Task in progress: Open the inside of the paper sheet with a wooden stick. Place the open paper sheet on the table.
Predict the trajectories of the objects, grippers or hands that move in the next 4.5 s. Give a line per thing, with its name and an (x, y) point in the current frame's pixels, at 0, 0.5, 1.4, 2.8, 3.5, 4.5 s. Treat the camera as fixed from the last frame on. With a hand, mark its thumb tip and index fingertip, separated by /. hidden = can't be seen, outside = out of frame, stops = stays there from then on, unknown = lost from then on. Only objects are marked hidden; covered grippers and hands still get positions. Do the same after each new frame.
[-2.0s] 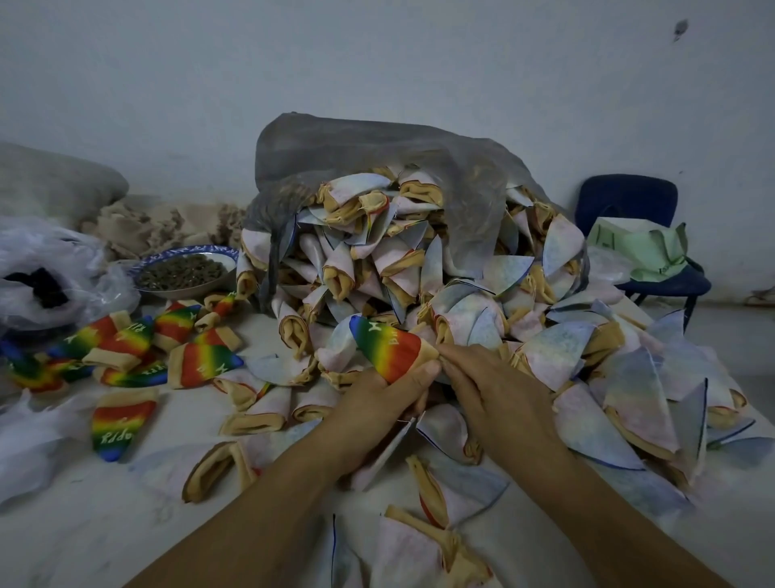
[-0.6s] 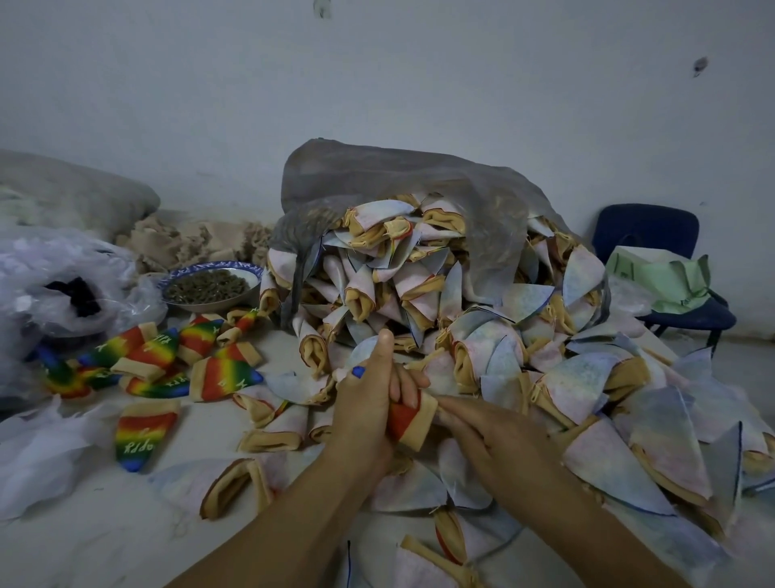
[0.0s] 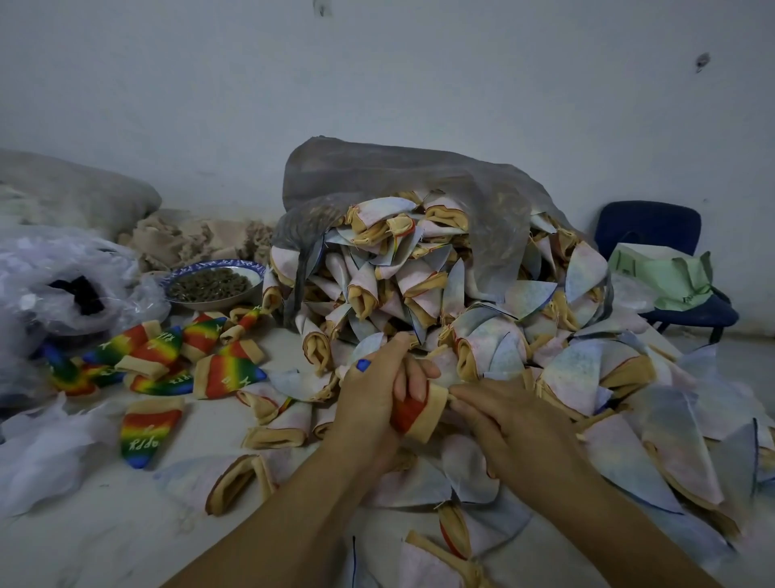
rainbow fabric cone with tan cuff: (412, 409) (386, 398) (365, 386) (391, 334) (161, 338) (161, 338)
thin wooden stick: (452, 400) (444, 401) (429, 392) (466, 362) (450, 322) (484, 294)
left hand: (408, 338)/(401, 393) (367, 321)/(373, 379) (340, 318)/(354, 372) (399, 339)/(413, 332) (414, 361)/(425, 335) (474, 388)/(483, 379)
right hand: (459, 398)/(443, 395) (450, 412)/(435, 391) (459, 402)/(449, 429) (491, 383)/(484, 399) (500, 382)/(491, 396) (483, 372)/(481, 387)

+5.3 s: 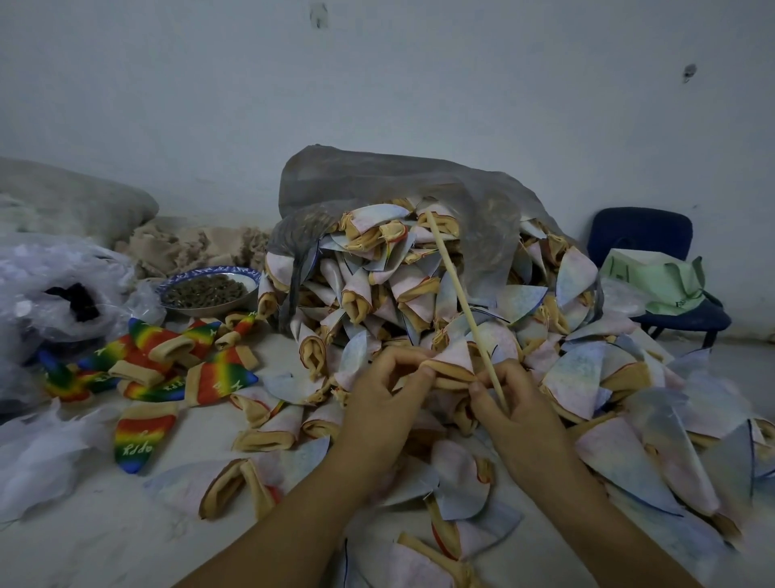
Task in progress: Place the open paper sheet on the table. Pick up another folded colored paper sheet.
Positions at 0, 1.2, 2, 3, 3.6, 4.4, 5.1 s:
thin wooden stick: (466, 310) (473, 309) (423, 356) (466, 326) (445, 336) (402, 387) (402, 397)
rainbow fabric cone with pale lining: (449, 365) (414, 366) (349, 354) (427, 378) (421, 368) (321, 347) (324, 348)
left hand: (428, 364)/(438, 361) (445, 362)/(460, 352) (339, 320)/(369, 328) (438, 351)/(466, 376) (436, 355)/(462, 364) (343, 324)/(350, 330) (343, 329)/(349, 345)
right hand: (470, 383)/(476, 392) (450, 388)/(438, 404) (460, 401)/(451, 403) (449, 388)/(433, 391) (437, 404)/(430, 390) (453, 416)/(429, 384) (454, 421)/(423, 380)

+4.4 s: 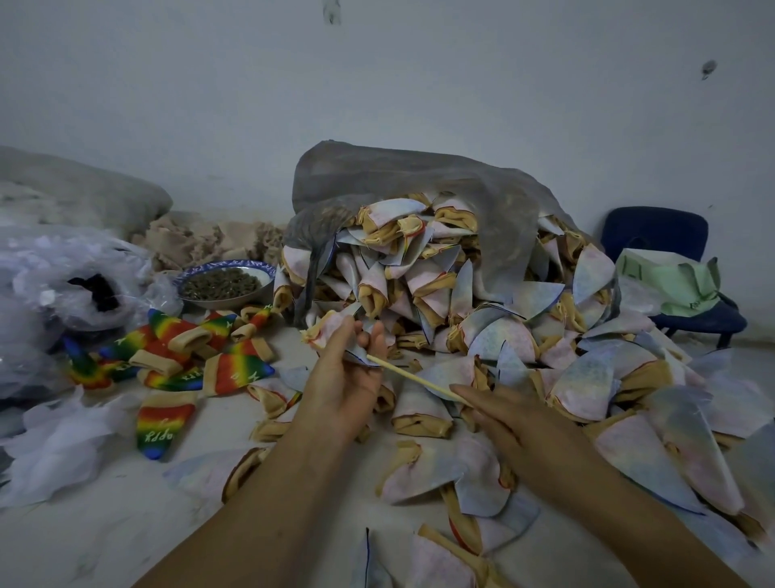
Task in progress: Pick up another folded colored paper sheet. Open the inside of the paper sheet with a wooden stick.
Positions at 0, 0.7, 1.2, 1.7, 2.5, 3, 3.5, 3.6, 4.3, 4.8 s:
thin wooden stick: (419, 381) (418, 390) (426, 377) (495, 315) (487, 319) (483, 320) (525, 306) (528, 333) (516, 326) (430, 374)
rainbow fabric cone with pale lining: (339, 339) (341, 340) (342, 340) (454, 387) (472, 381) (468, 379) (468, 372) (462, 373) (428, 360) (374, 353)
left hand: (360, 318)/(368, 323) (360, 322)/(367, 338) (378, 326)/(386, 337) (463, 398)/(448, 369) (464, 372)/(476, 366) (461, 366)/(477, 361) (458, 349)/(477, 360) (454, 344)/(469, 355) (439, 336)/(439, 322) (377, 322)/(387, 316)
right hand: (470, 411)/(446, 378) (471, 416)/(440, 374) (474, 402)/(457, 393) (488, 366)/(468, 389) (485, 370)/(490, 382) (480, 374)/(479, 368) (493, 356)/(478, 369) (490, 359)/(473, 371) (484, 372)/(455, 382) (474, 400)/(490, 427)

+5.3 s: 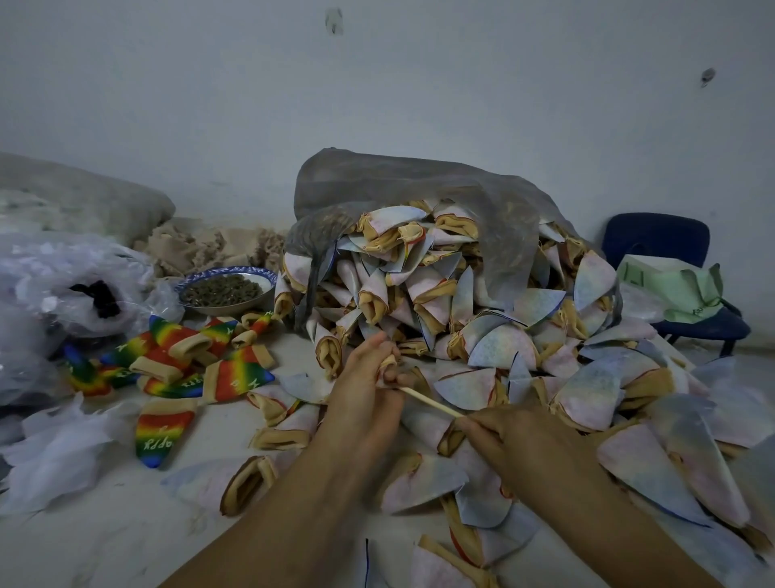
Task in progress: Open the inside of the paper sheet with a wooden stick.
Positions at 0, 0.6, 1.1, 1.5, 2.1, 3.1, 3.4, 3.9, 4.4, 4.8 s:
thin wooden stick: (431, 402) (443, 407) (417, 400) (432, 401) (439, 392) (464, 385) (462, 380) (431, 392) (435, 405) (443, 407)
rainbow fabric cone with pale lining: (387, 367) (379, 358) (357, 363) (375, 364) (384, 362) (407, 364) (404, 358) (372, 355) (366, 357) (376, 365)
left hand: (392, 345)/(391, 332) (390, 331)/(408, 368) (375, 333)/(389, 350) (399, 335)/(404, 373) (418, 345)/(436, 360) (426, 355)/(433, 364) (417, 340)/(430, 381) (385, 334)/(397, 326) (386, 335)/(387, 364) (399, 339)/(411, 377)
right hand: (456, 413)/(463, 433) (448, 414)/(450, 446) (440, 421)/(446, 455) (449, 418)/(453, 449) (455, 409)/(455, 428) (481, 401)/(490, 421) (481, 401)/(483, 412) (471, 410)/(477, 426) (459, 418)/(475, 440) (448, 416)/(470, 444)

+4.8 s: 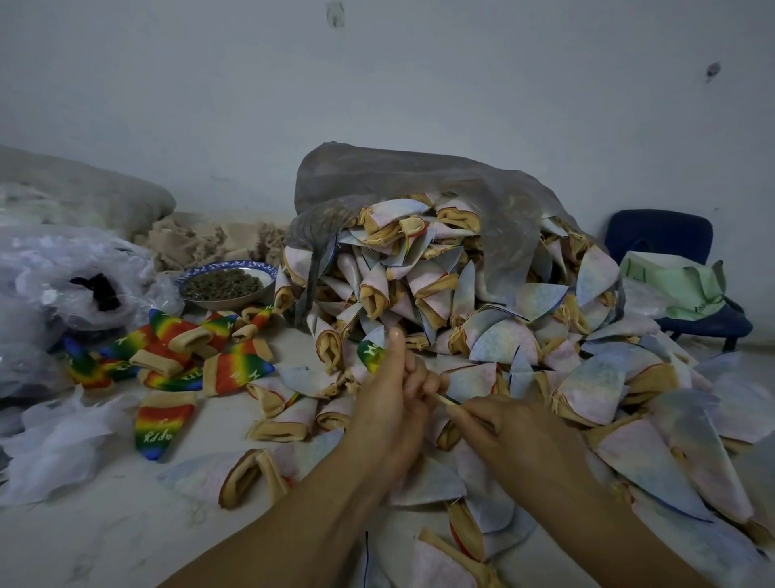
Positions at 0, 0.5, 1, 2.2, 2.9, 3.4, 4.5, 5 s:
thin wooden stick: (444, 401) (434, 393) (453, 375) (437, 397) (441, 401) (467, 381) (469, 385) (488, 369)
rainbow fabric cone with pale lining: (377, 359) (386, 358) (395, 352) (372, 350) (378, 351) (413, 350) (422, 356) (435, 350)
left hand: (400, 333)/(412, 371) (419, 337)/(431, 377) (400, 327)/(415, 320) (386, 322)/(402, 358) (415, 328)/(420, 379) (393, 317)/(411, 309) (408, 327)/(450, 348) (412, 337)/(436, 356)
right hand: (449, 410)/(471, 438) (442, 405)/(445, 438) (473, 391)/(470, 403) (444, 408)/(458, 443) (442, 408)/(438, 431) (478, 394)/(468, 388) (475, 396)/(457, 400) (496, 383)/(492, 377)

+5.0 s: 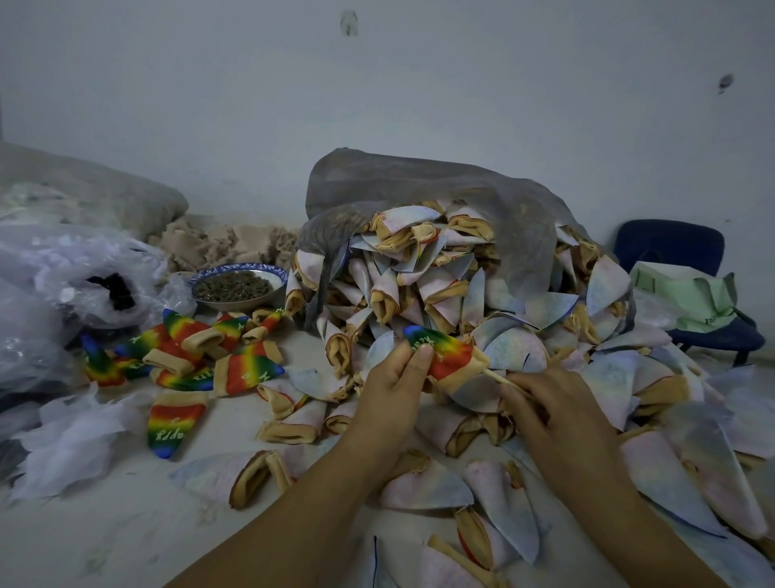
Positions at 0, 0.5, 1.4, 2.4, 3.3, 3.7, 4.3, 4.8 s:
thin wooden stick: (498, 377) (489, 380) (501, 369) (494, 363) (506, 354) (494, 362) (507, 370) (497, 373)
rainbow fabric cone with pale lining: (446, 356) (436, 356) (445, 352) (432, 338) (434, 342) (423, 345) (448, 361) (444, 352)
left hand: (423, 343)/(447, 362) (416, 343)/(425, 362) (436, 349)/(446, 342) (430, 345)/(447, 337) (431, 349)/(442, 340) (413, 332)/(427, 333) (435, 348)/(447, 359) (461, 360)/(469, 369)
right hand: (506, 392)/(502, 385) (500, 390)/(506, 395) (526, 386)/(520, 386) (514, 382)/(513, 385) (536, 370)/(533, 379) (524, 388)/(525, 391) (527, 387)/(524, 380) (507, 385)/(509, 387)

